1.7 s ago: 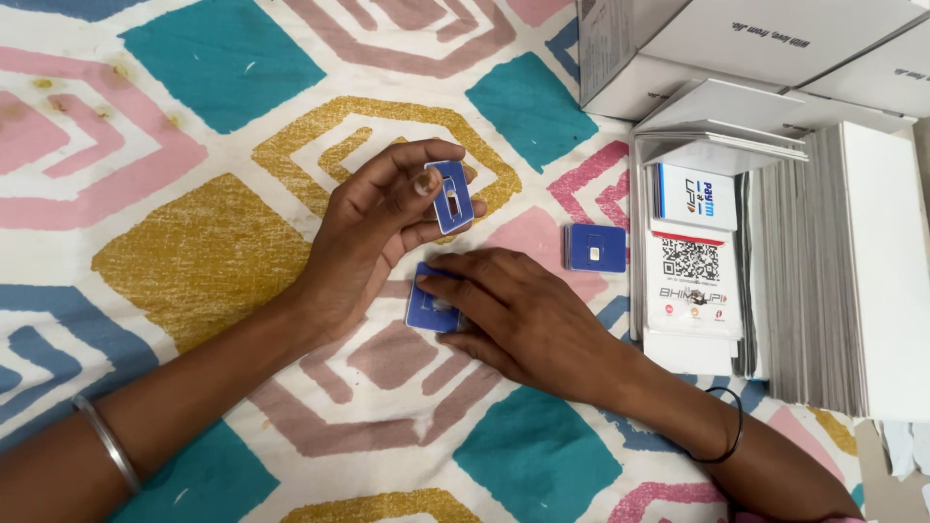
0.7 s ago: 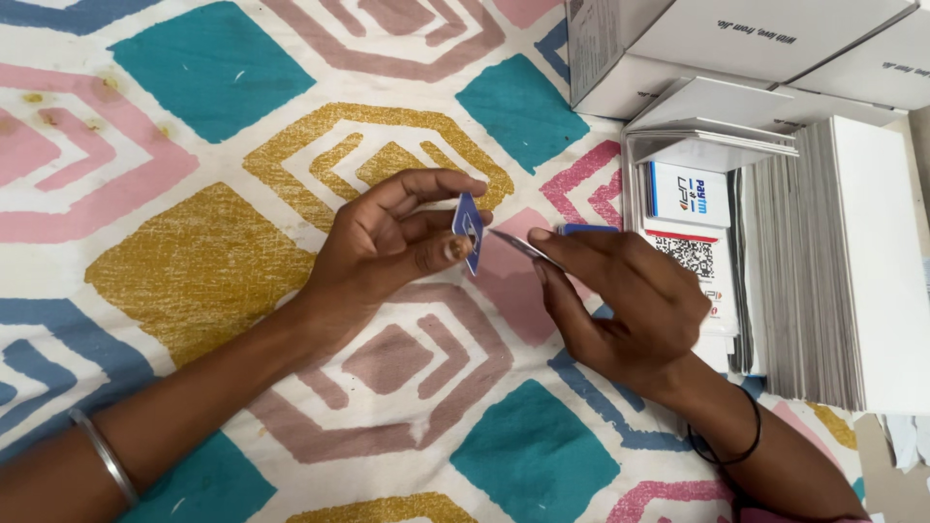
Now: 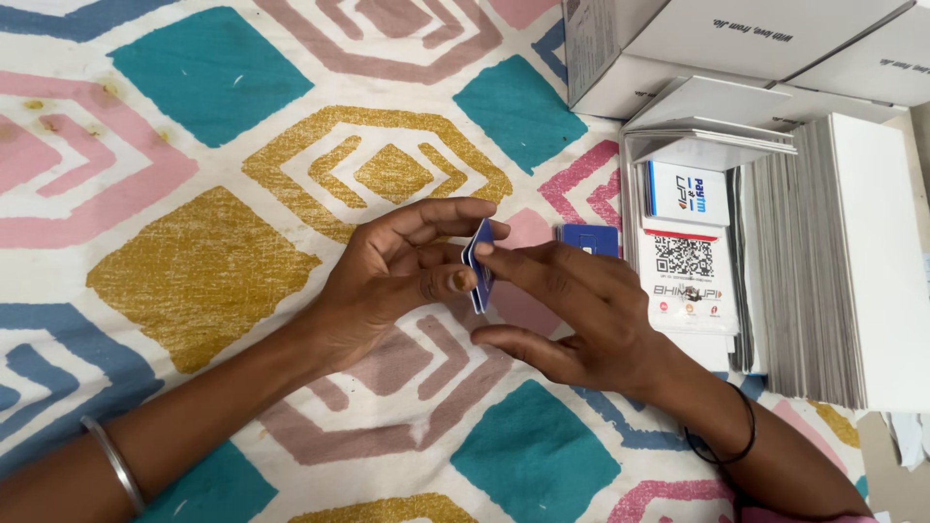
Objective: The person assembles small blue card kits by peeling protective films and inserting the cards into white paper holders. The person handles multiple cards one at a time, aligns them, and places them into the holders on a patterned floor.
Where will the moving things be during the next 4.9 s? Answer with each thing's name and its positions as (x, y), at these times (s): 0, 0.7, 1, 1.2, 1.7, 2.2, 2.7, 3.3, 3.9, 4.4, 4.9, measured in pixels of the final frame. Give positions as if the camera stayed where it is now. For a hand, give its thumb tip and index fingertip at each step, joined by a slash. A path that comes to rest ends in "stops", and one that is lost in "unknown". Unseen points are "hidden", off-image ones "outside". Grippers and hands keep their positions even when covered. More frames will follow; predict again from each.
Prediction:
blue SIM card: (474, 269) (488, 279) (545, 283) (657, 251) (730, 206) hidden hidden hidden hidden hidden hidden
blue SIM card: (481, 261) (498, 279) (567, 284) (688, 252) (758, 197) (734, 182) (728, 181) (723, 183) (728, 180) (721, 183) (721, 183)
small bunch of blue SIM cards: (589, 241) (589, 241) (589, 241) (589, 241) (589, 241) (589, 241) (589, 241) (589, 241) (589, 241) (589, 241) (602, 267)
left hand: (468, 279)/(488, 212) (483, 281)/(493, 201) (546, 277)/(559, 212) (658, 244)/(663, 194) (688, 174)/(697, 169) (688, 196)/(687, 177) (688, 212)/(687, 183) (679, 219)/(680, 185) (681, 217)/(683, 183) (611, 253)/(604, 217) (574, 286)/(608, 229)
right hand: (476, 343)/(484, 248) (496, 312)/(486, 232) (564, 328)/(560, 244) (658, 302)/(682, 208) (720, 244)/(752, 212) (692, 215)/(726, 203) (686, 216)/(720, 197) (715, 223)/(724, 204) (714, 221)/(725, 207) (679, 252)/(692, 217) (626, 292)/(637, 231)

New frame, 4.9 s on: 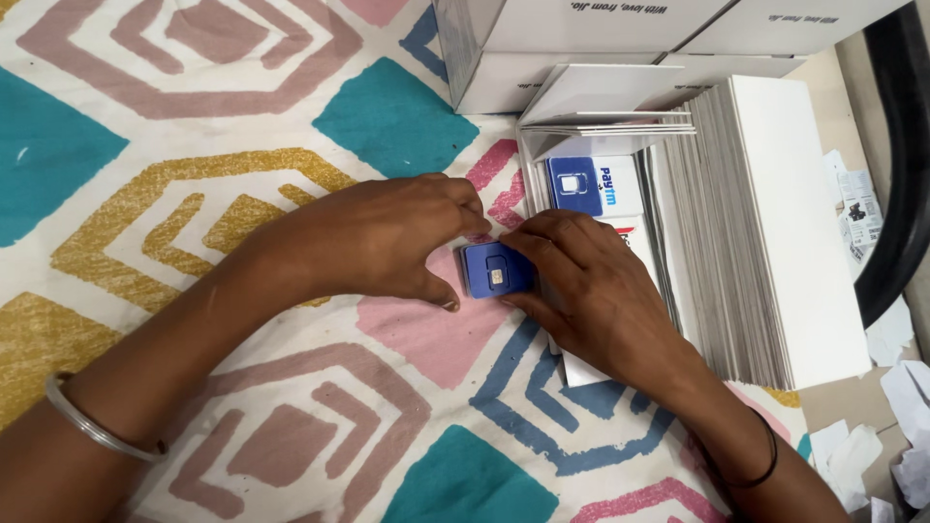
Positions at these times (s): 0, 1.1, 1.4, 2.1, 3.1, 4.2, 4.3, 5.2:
small bunch of blue SIM cards: (497, 269) (556, 273) (558, 281) (564, 275) (572, 237) (575, 286) (573, 257) (574, 188)
left hand: (447, 313)/(484, 236) (528, 277)/(576, 223) (542, 286)/(586, 252) (545, 282)/(588, 206) (548, 237)/(582, 206) (551, 276)/(592, 252) (544, 245)/(591, 234) (521, 198)/(510, 147)
right hand: (510, 307)/(509, 238) (543, 314)/(572, 227) (543, 320)/(567, 234) (548, 320)/(574, 229) (588, 316)/(631, 224) (576, 335)/(608, 255) (584, 303)/(607, 277) (589, 225)/(602, 226)

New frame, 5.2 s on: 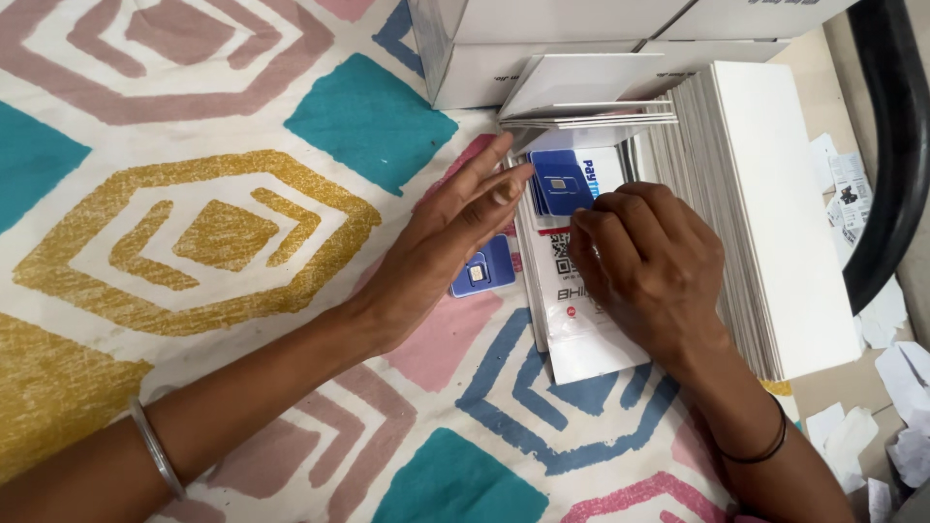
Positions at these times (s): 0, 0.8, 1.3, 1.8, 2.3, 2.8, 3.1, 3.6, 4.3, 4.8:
left hand: (503, 196)/(496, 141) (512, 212)/(510, 145) (519, 217)/(512, 147) (536, 236)/(516, 165) (548, 249)/(527, 173) (556, 259)/(529, 168) (555, 253)/(528, 166) (499, 206)/(517, 148) (505, 204)/(516, 159) (491, 206)/(508, 188)
right hand: (578, 221)/(591, 222) (570, 220)/(577, 207) (576, 225)/(575, 205) (597, 216)/(590, 182) (575, 220)/(592, 183) (577, 218)/(587, 187) (575, 218)/(586, 186) (495, 309)/(488, 242) stops

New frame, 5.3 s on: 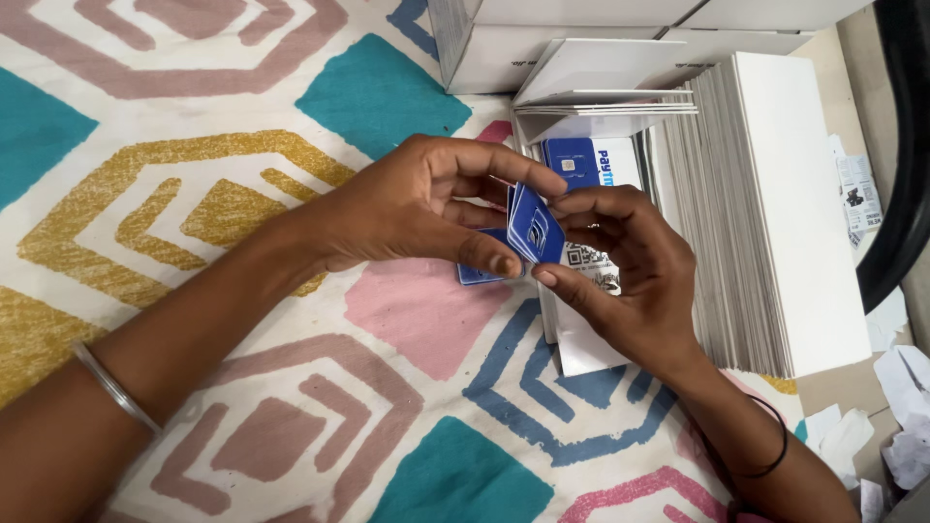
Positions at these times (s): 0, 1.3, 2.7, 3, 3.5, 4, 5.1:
small bunch of blue SIM cards: (535, 228) (572, 265) (586, 207) (587, 171) (572, 168) (568, 165) (571, 159)
left hand: (508, 267)/(553, 191) (559, 258)/(599, 155) (558, 245)/(570, 163) (531, 199)/(532, 135) (532, 196)/(522, 125) unknown
right hand: (542, 273)/(565, 203) (542, 332)/(570, 208) (607, 244)/(606, 240) (589, 196)/(598, 201) (587, 203)/(582, 194) (584, 211)/(576, 190) (496, 301)/(495, 229)

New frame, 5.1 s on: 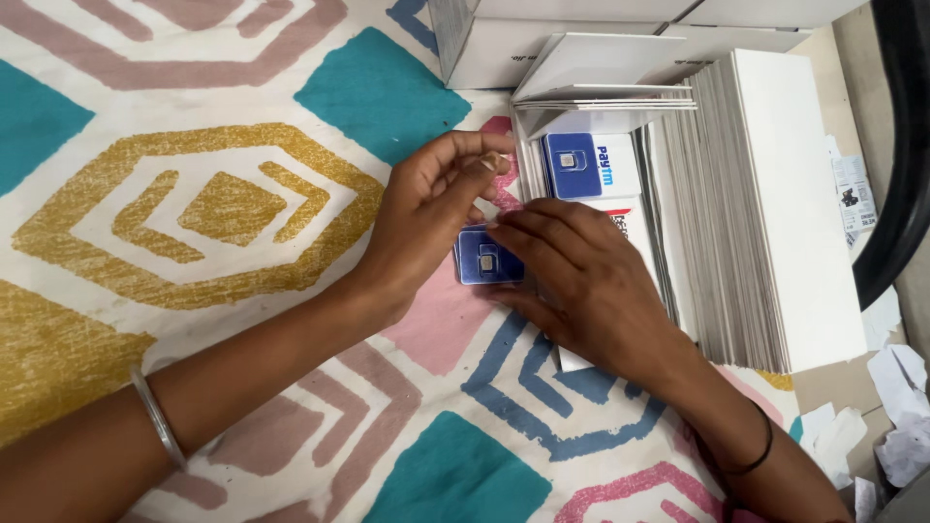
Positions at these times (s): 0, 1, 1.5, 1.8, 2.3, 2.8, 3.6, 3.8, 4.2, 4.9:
small bunch of blue SIM cards: (491, 257) (559, 226) (562, 234) (570, 225) (552, 254) (554, 257) (554, 209) (554, 215) (555, 214) (573, 164)
left hand: (494, 163)/(515, 148) (524, 200)/(564, 180) (536, 230)/(562, 185) (550, 269)/(581, 182) (538, 250)/(570, 209) (538, 248)/(577, 225) (532, 219)/(557, 151) (536, 229)/(563, 162) (534, 223)/(563, 164) (516, 192)/(511, 126)
right hand: (498, 301)/(497, 229) (550, 269)/(589, 194) (549, 281)/(596, 200) (552, 269)/(591, 207) (537, 303)/(563, 191) (547, 307)/(570, 210) (568, 260)/(587, 241) (567, 254)/(574, 242) (571, 257)/(581, 255) (586, 198)/(590, 194)

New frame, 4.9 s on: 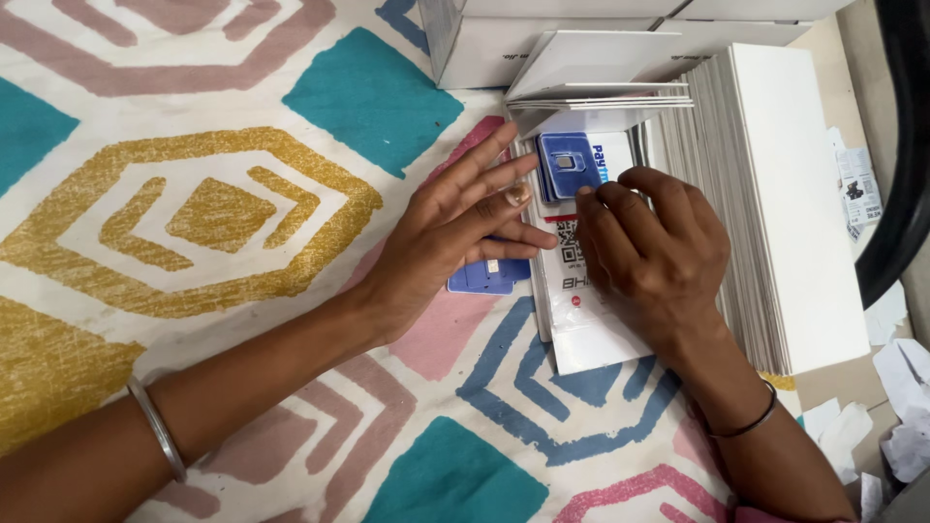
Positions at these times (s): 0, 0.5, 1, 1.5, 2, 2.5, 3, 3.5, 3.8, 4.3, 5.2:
small bunch of blue SIM cards: (487, 272) (487, 272) (487, 272) (487, 272) (487, 272) (487, 272) (487, 272) (467, 238) (463, 236) (466, 245) (486, 251)
left hand: (511, 194)/(506, 126) (522, 207)/(510, 124) (524, 210)/(516, 126) (536, 215)/(525, 125) (549, 219)/(531, 130) (549, 222)/(530, 131) (508, 177)/(516, 113) (426, 247)/(456, 201) (429, 249)/(456, 206) (452, 282)/(458, 186) (462, 279)/(434, 148)
right hand: (584, 198)/(587, 194) (587, 207)/(580, 182) (596, 213)/(577, 183) (629, 198)/(631, 124) (627, 203)/(627, 119) (625, 203)/(626, 121) (564, 249)/(553, 198) (475, 286)/(472, 215) (482, 277)/(468, 212) (484, 281)/(470, 217) (489, 318)/(486, 221)

